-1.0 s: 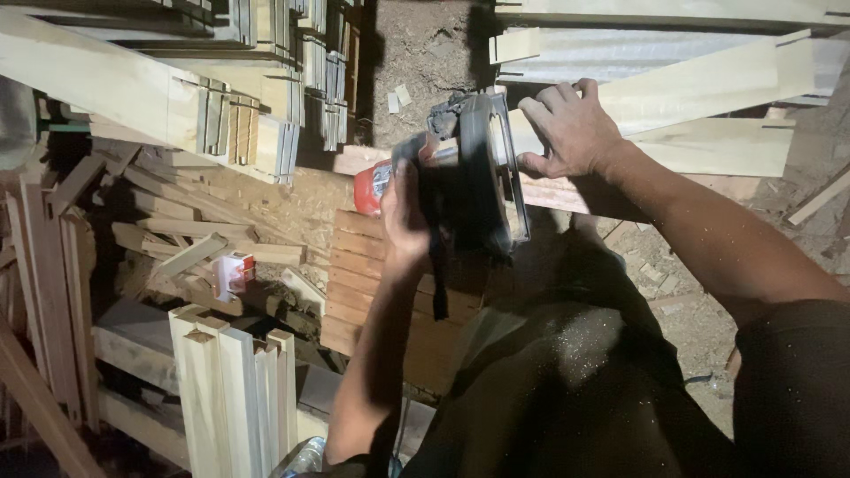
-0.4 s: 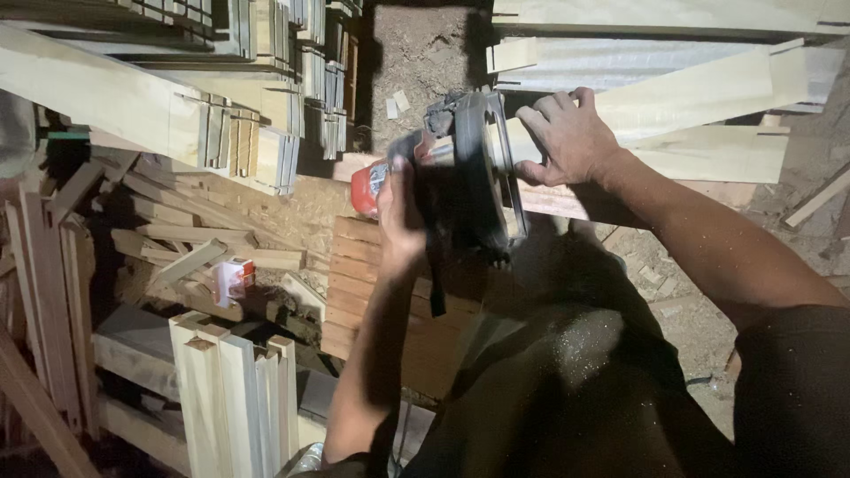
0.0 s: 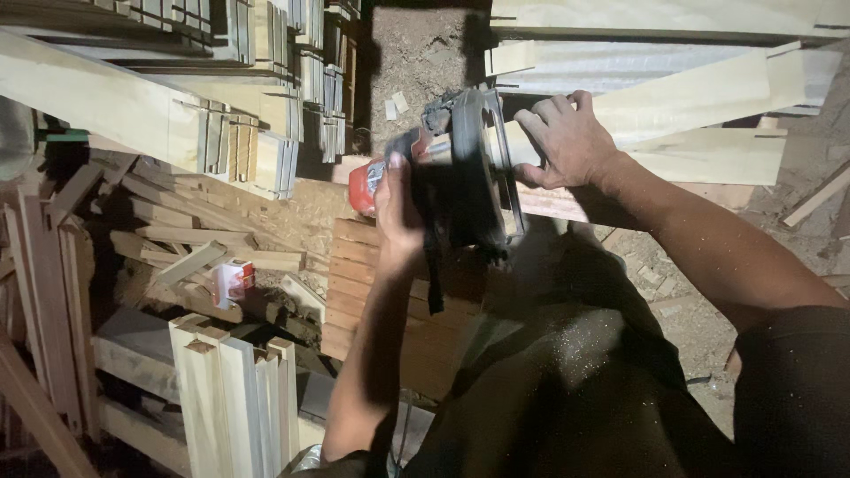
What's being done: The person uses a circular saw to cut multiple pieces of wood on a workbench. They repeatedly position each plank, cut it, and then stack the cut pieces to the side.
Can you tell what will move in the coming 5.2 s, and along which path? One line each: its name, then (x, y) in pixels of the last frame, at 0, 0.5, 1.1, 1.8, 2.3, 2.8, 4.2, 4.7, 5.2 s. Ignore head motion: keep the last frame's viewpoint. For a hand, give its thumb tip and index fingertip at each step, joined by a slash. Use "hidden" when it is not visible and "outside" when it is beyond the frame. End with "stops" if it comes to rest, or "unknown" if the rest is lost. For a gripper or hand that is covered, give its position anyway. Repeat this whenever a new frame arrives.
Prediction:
red and black circular saw: (449, 175) (445, 164) (438, 144) (401, 249) (382, 290) (384, 298) (389, 302) (385, 306) (389, 296)
smooth pale slotted plank: (651, 110) (649, 113) (642, 114) (649, 116) (625, 108) (636, 53) hidden hidden hidden
left hand: (435, 182)/(389, 155) (396, 156)/(423, 155) (381, 117)/(421, 127) (364, 249)/(368, 215) (335, 287)/(359, 265) (332, 297)/(356, 276) (333, 314)/(357, 290) (334, 317)/(354, 295) (325, 316)/(347, 291)
right hand: (519, 170)/(525, 118) (518, 171)/(525, 119) (521, 174)/(523, 120) (522, 147)/(503, 107) (608, 156)/(625, 83) (647, 122)/(678, 56) unknown

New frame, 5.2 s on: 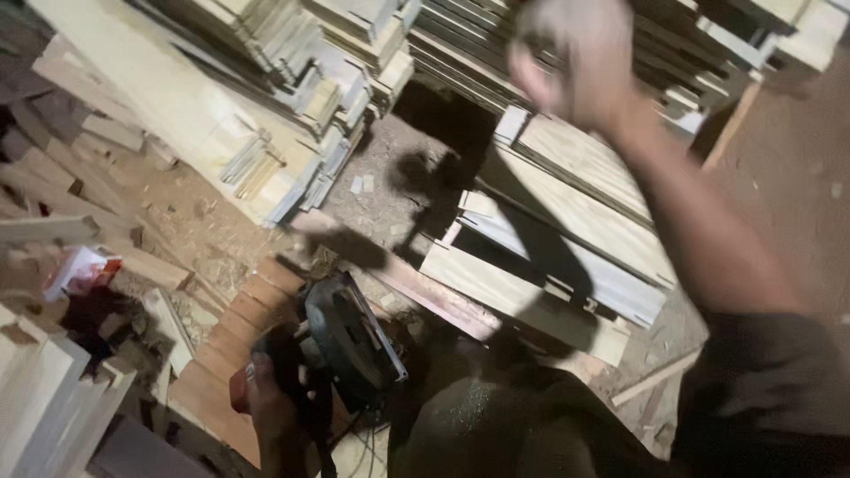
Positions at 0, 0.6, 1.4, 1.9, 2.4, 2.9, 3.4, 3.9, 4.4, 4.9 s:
red and black circular saw: (332, 352) (340, 350) (407, 315) (434, 300) (444, 296) (441, 296) (449, 292) (447, 290) (451, 288) (443, 281)
slotted plank with striped grain: (604, 173) (609, 199) (587, 287) (598, 286) stops
left hand: (256, 353)/(288, 333) (262, 351)/(297, 326) (375, 330)/(368, 296) (399, 306)/(402, 275) (416, 281)/(425, 259) (407, 273)/(419, 254) (424, 285)/(427, 255) (414, 276)/(426, 253) (410, 326)/(419, 256) (415, 278)/(419, 246)
right hand: (524, 52)/(534, 27) (574, 237)/(609, 187) (489, 288)/(502, 241) (489, 290)/(504, 240) (489, 290)/(502, 245) (487, 293)/(502, 249) stops

